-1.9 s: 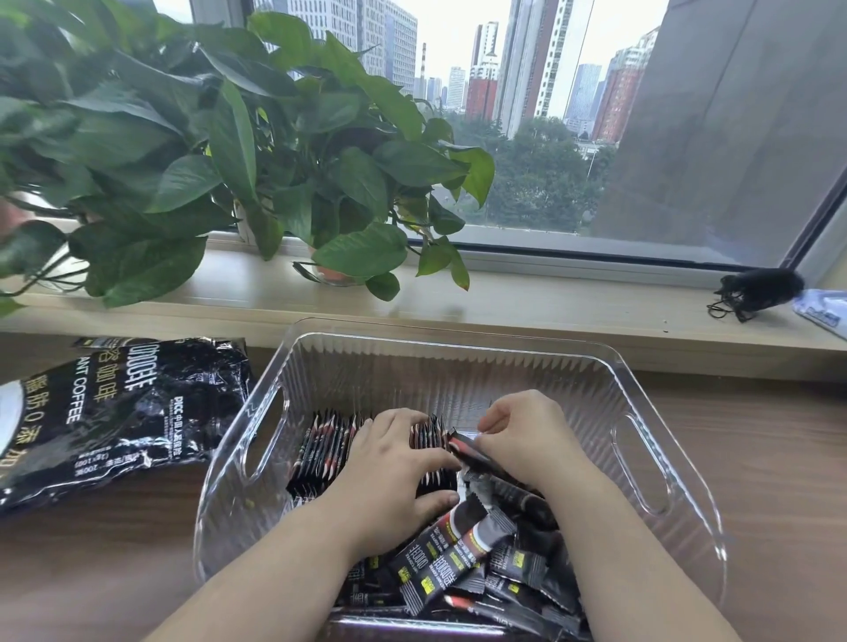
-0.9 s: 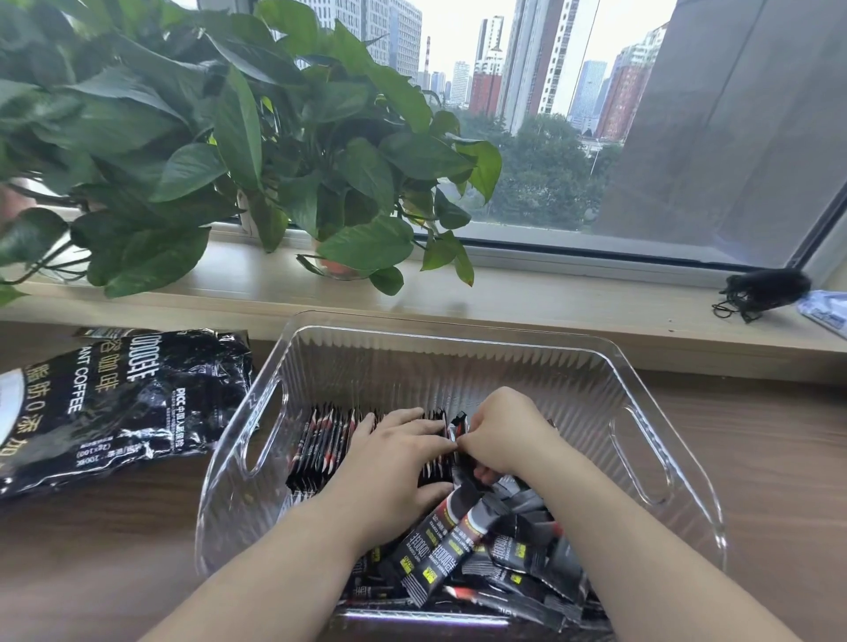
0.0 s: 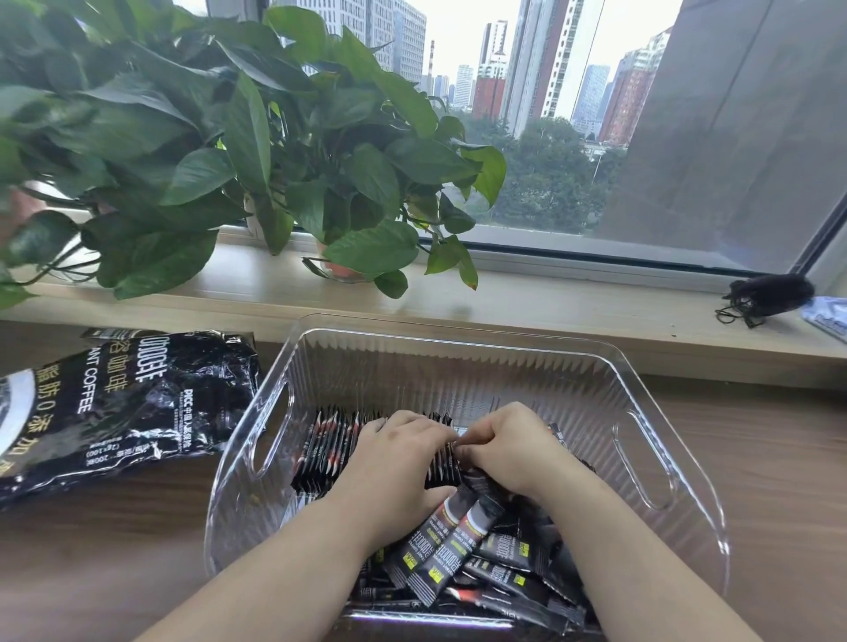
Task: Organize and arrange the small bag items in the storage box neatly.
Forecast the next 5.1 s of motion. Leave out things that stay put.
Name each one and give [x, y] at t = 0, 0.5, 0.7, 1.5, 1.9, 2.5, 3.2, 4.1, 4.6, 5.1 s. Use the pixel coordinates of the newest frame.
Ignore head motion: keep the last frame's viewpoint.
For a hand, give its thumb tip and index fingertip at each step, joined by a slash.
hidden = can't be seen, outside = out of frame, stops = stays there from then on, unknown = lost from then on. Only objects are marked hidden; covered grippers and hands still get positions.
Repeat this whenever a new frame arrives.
black coffee sachet: hidden [502, 478] [496, 471] [480, 452] [470, 460] [466, 461] hidden hidden hidden hidden
left hand: [465, 480]/[466, 424] [465, 481]/[477, 449] [467, 483]/[475, 454] [470, 485]/[477, 451] [471, 486]/[464, 439] [475, 489]/[477, 447] [478, 494]/[481, 465] [469, 490]/[469, 444] [481, 491]/[476, 436] [483, 490]/[483, 445]
right hand: [456, 446]/[449, 452] [487, 467]/[495, 463] [485, 482]/[519, 473] [474, 443]/[486, 460] [465, 437]/[473, 448] [465, 446]/[467, 462] [476, 475]/[525, 482] [465, 444]/[473, 458] [471, 444]/[473, 456] [519, 433]/[502, 427]

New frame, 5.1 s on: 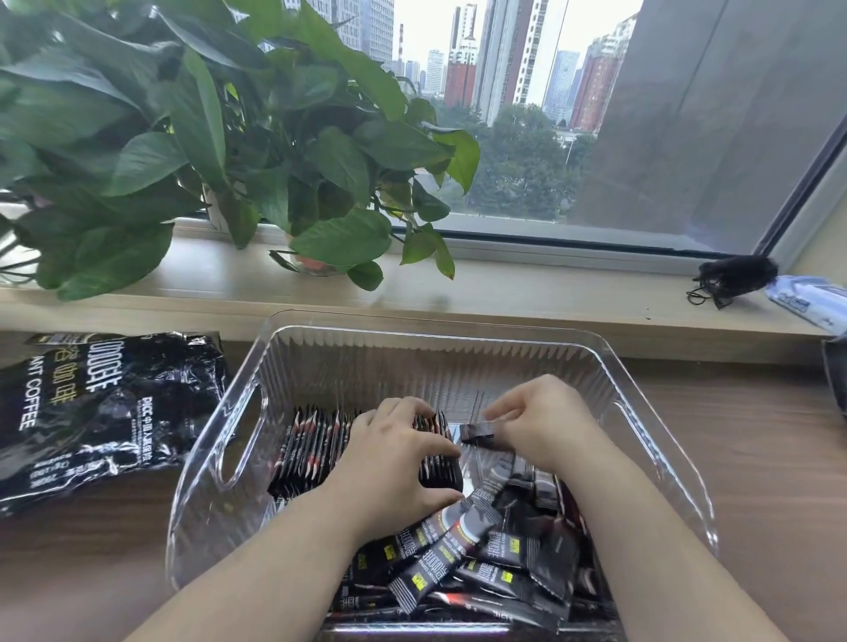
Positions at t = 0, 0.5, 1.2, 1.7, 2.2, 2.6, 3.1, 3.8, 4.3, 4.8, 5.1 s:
black coffee sachet: [479, 433] [484, 432] [472, 432] [466, 439] [467, 439] [464, 436] [464, 442] [457, 443] hidden hidden hidden
black coffee sachet: hidden hidden hidden hidden hidden hidden hidden hidden hidden [504, 445] [483, 449]
left hand: [466, 484]/[464, 438] [467, 488]/[470, 449] [465, 487]/[465, 445] [464, 483]/[462, 433] [462, 481]/[456, 435] [466, 486]/[455, 425] [475, 485]/[459, 430] [477, 486]/[470, 433] [479, 487]/[468, 450] stops
right hand: [500, 423]/[483, 419] [515, 437]/[506, 445] [481, 430]/[499, 440] [465, 431]/[474, 454] [465, 433]/[474, 443] [459, 418]/[460, 430] [466, 428]/[468, 442] [459, 428]/[456, 430] [479, 423]/[469, 420] [479, 466]/[519, 463] [466, 462]/[509, 451]

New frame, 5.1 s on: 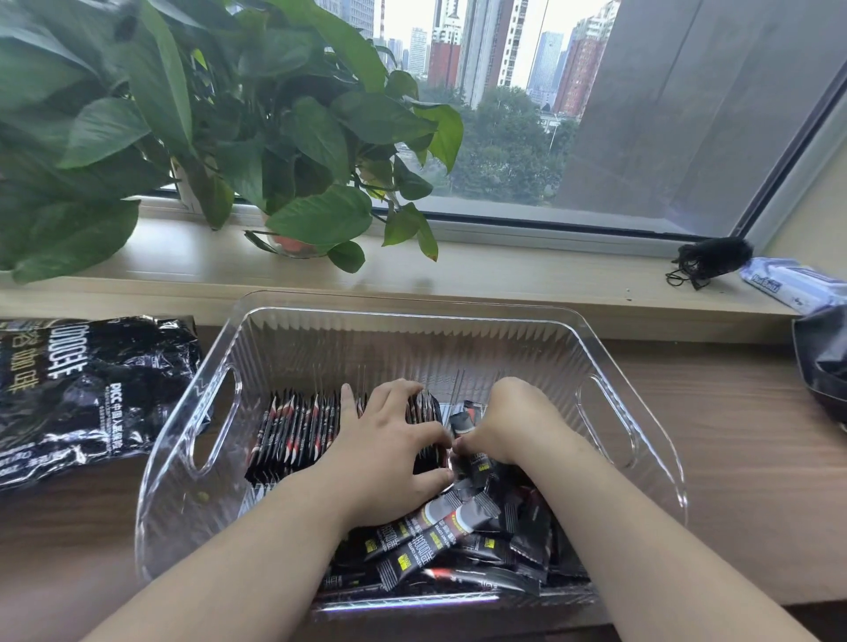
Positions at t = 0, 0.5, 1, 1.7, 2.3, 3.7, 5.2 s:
left hand: [458, 466]/[452, 435] [453, 463]/[453, 422] [459, 469]/[449, 400] [460, 469]/[434, 401] [461, 470]/[447, 406] [467, 470]/[453, 410] [468, 468]/[461, 436]
right hand: [450, 443]/[493, 430] [443, 417]/[479, 420] [463, 403]/[475, 413] [467, 407]/[479, 414] [464, 402]/[460, 406] [458, 420]/[456, 417] [503, 394]/[523, 396]

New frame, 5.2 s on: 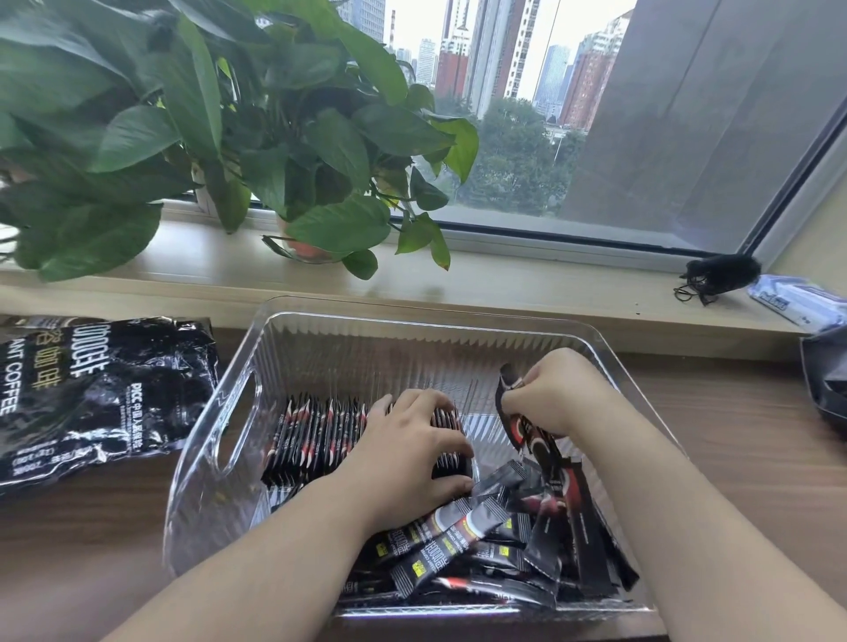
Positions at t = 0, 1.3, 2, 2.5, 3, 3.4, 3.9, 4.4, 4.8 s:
black coffee sachet: [513, 413] [482, 425] [479, 432] hidden hidden hidden hidden hidden hidden
left hand: [480, 477]/[473, 445] [495, 461]/[476, 440] [499, 470]/[464, 419] [500, 471]/[487, 414] [501, 472]/[479, 442] [490, 476]/[467, 447] [500, 476]/[481, 438] [503, 481]/[493, 429] [499, 473]/[494, 420]
right hand: [516, 404]/[536, 407] [479, 423]/[495, 441] [491, 444]/[485, 422] [479, 446]/[483, 412] [493, 446]/[516, 391] [517, 457]/[525, 440] [535, 437]/[530, 405] [534, 541]/[477, 480] [531, 555]/[491, 506]

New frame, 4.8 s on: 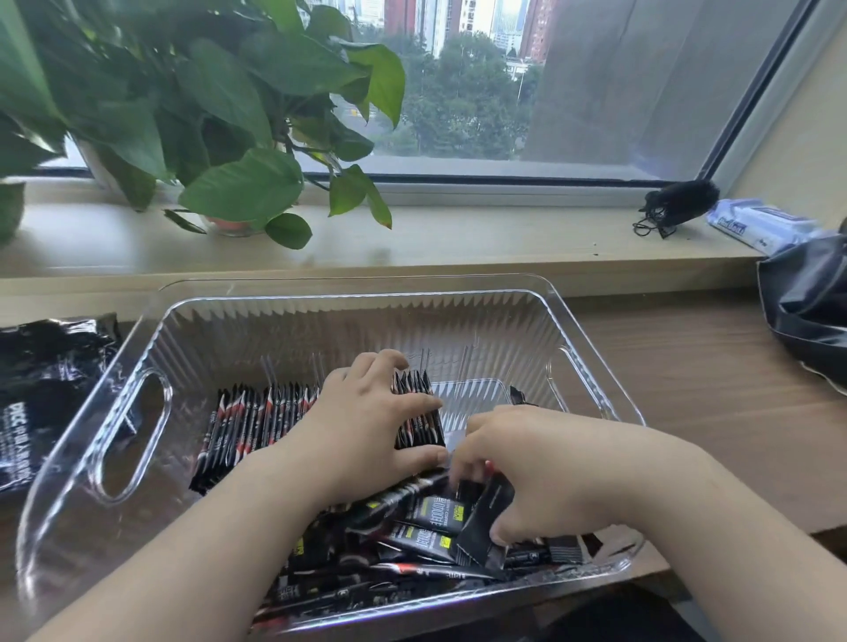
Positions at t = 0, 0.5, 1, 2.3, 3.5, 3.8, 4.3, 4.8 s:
small bunch of black coffee sachets: [486, 516] [496, 532] [479, 373] [423, 357] [379, 348] [385, 346] [411, 353] [404, 356]
black and silver coffee sachet: hidden hidden [442, 525] [442, 525] [405, 517] [438, 399] [402, 350] hidden
left hand: [448, 445]/[444, 388] [443, 452]/[442, 394] [428, 420]/[429, 375] [420, 389]/[410, 383] [397, 372]/[380, 365] [403, 368]/[383, 365] [425, 381]/[401, 373] [419, 381]/[399, 375]
right hand: [480, 530]/[439, 483] [483, 530]/[471, 510] [454, 376]/[468, 366] [422, 356]/[424, 363] [419, 521]/[398, 486] [449, 422]/[454, 408] [425, 368]/[426, 363] [419, 378]/[416, 365]

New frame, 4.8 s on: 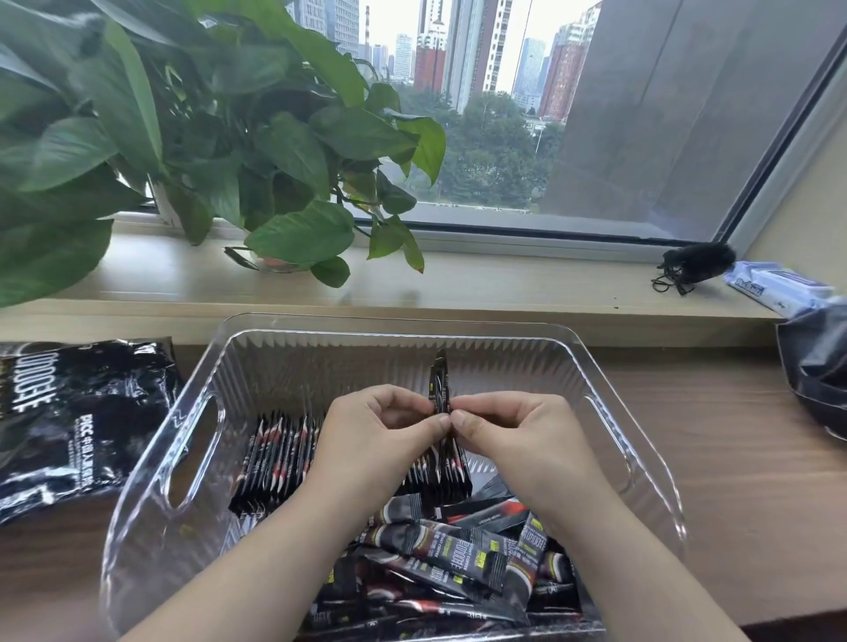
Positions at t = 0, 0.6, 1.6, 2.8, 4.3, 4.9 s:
small bunch of black coffee sachets: [439, 394] [446, 404] [418, 386] [447, 398] [402, 389] [396, 384]
black and silver coffee sachet: [453, 552] [453, 552] [441, 555] [455, 396] hidden hidden
black and silver coffee sachet: hidden hidden hidden [378, 550] [364, 544] [444, 510]
left hand: [452, 420]/[434, 413] [457, 418]/[436, 409] [433, 404]/[409, 396] [456, 420]/[433, 409] [419, 398]/[389, 394] [418, 395]/[386, 388]
right hand: [453, 417]/[450, 404] [453, 424]/[446, 427] [455, 567]/[501, 551] [456, 404]/[443, 406] [353, 557]/[356, 520] [459, 521]/[497, 536]

